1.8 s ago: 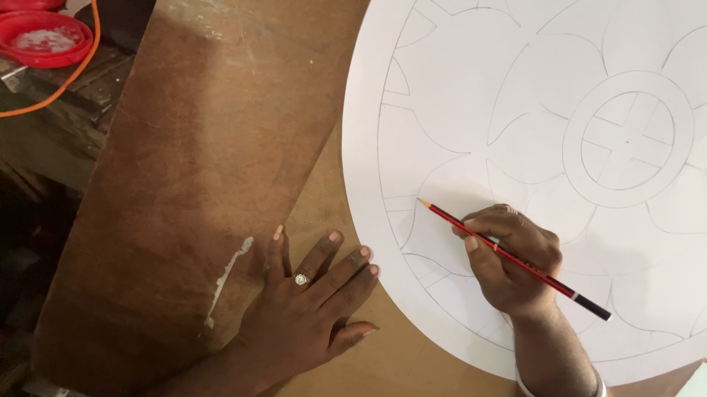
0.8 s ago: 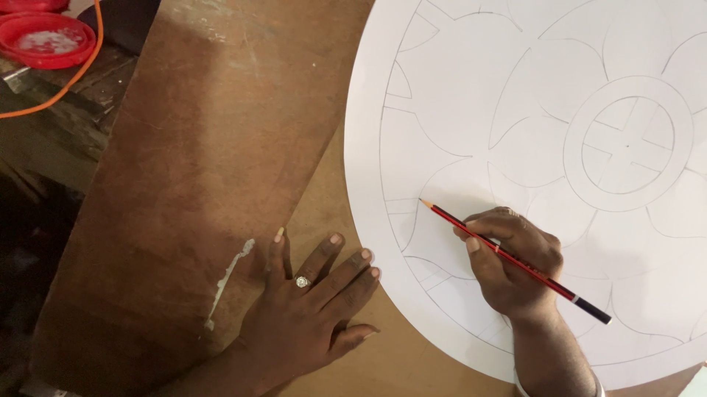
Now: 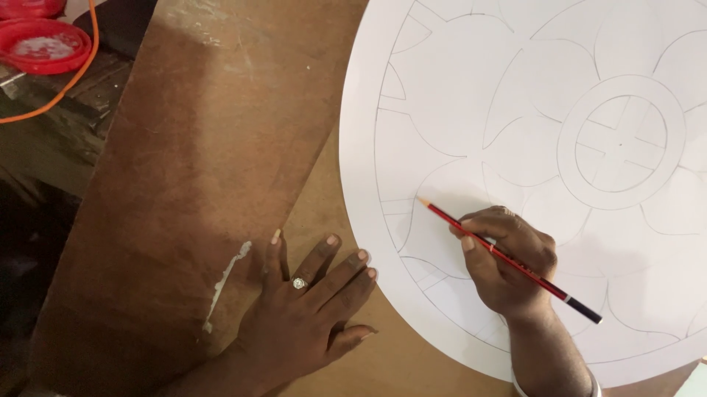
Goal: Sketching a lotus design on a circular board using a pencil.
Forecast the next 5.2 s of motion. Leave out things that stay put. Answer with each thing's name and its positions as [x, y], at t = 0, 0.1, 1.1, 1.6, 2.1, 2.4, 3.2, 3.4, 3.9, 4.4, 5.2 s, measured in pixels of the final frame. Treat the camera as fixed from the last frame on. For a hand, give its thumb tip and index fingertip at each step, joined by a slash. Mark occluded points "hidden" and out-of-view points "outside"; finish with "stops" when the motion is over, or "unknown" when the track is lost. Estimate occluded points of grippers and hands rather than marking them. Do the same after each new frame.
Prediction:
right hand: [464, 230]/[469, 227] [462, 230]/[468, 228] [462, 227]/[468, 224] [463, 223]/[470, 222] [464, 222]/[470, 223] [466, 222]/[472, 221] [466, 218]/[471, 218] [470, 216]/[474, 216] stops

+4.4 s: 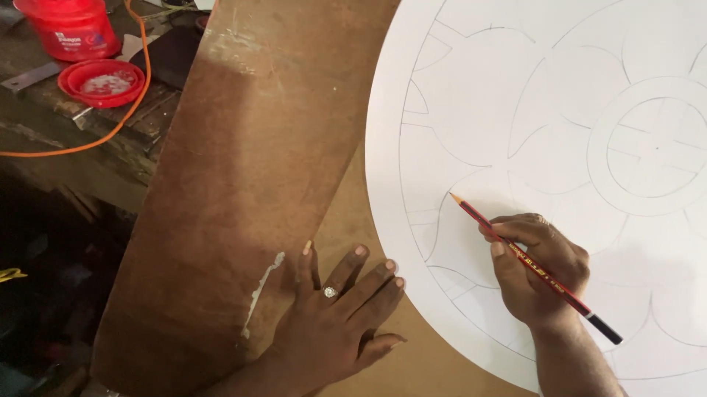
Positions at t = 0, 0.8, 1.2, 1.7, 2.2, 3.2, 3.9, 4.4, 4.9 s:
red pencil with black end: [536, 268] [534, 265] [531, 267] [535, 266] [537, 268] [548, 277] [539, 278] stops
left hand: [400, 346]/[394, 282] [401, 347]/[396, 283] [401, 346]/[395, 284] [401, 345]/[394, 285] [401, 349]/[394, 287] [408, 382]/[405, 322] stops
right hand: [494, 234]/[499, 232] [496, 229]/[501, 227] [497, 230]/[503, 227] [500, 227]/[505, 226] [504, 232]/[509, 223] [504, 252]/[502, 244] [495, 249]/[498, 242] [497, 247]/[501, 239] [501, 243]/[505, 236]

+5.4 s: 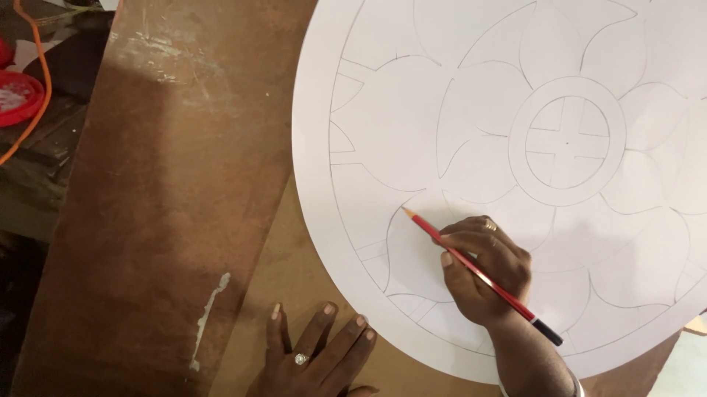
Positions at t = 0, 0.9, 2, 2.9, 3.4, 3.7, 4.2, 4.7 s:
red pencil with black end: [482, 276] [490, 271] [495, 271] [493, 272] [514, 266] [500, 247] [543, 266] [448, 284]
white circular board with lotus sketch: [567, 143] [567, 143] [567, 143] [567, 143] [567, 143] [567, 143] [580, 208] [644, 323]
left hand: [372, 395]/[364, 333] [372, 392]/[366, 332] [376, 392]/[366, 333] [374, 389]/[366, 332] [380, 373]/[375, 326] [366, 345]/[366, 326] [358, 355]/[340, 290] [376, 382]/[358, 322]
right hand: [449, 243]/[450, 237] [458, 239]/[460, 232] [465, 238]/[468, 230] [464, 235]/[466, 230] [484, 228]/[488, 227] [479, 233]/[486, 213] [506, 288]/[517, 242] [404, 283]/[452, 248]

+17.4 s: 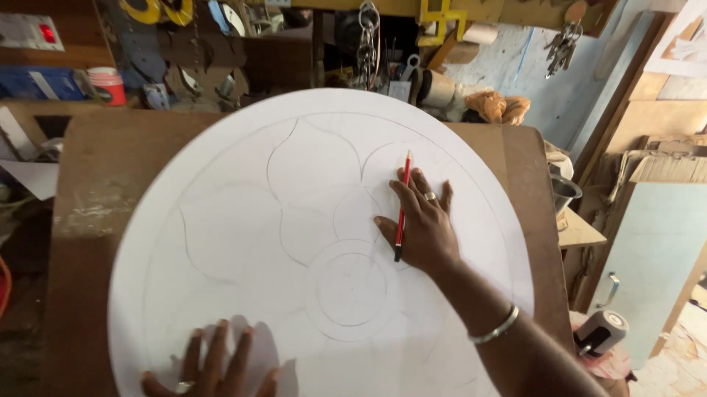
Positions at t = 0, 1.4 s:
red pencil with black end: [403, 206] [388, 211]
white circular board with lotus sketch: [349, 289] [391, 313]
left hand: [264, 376]/[240, 337] outside/[213, 364]
right hand: [377, 223]/[395, 185] [359, 204]/[357, 199]

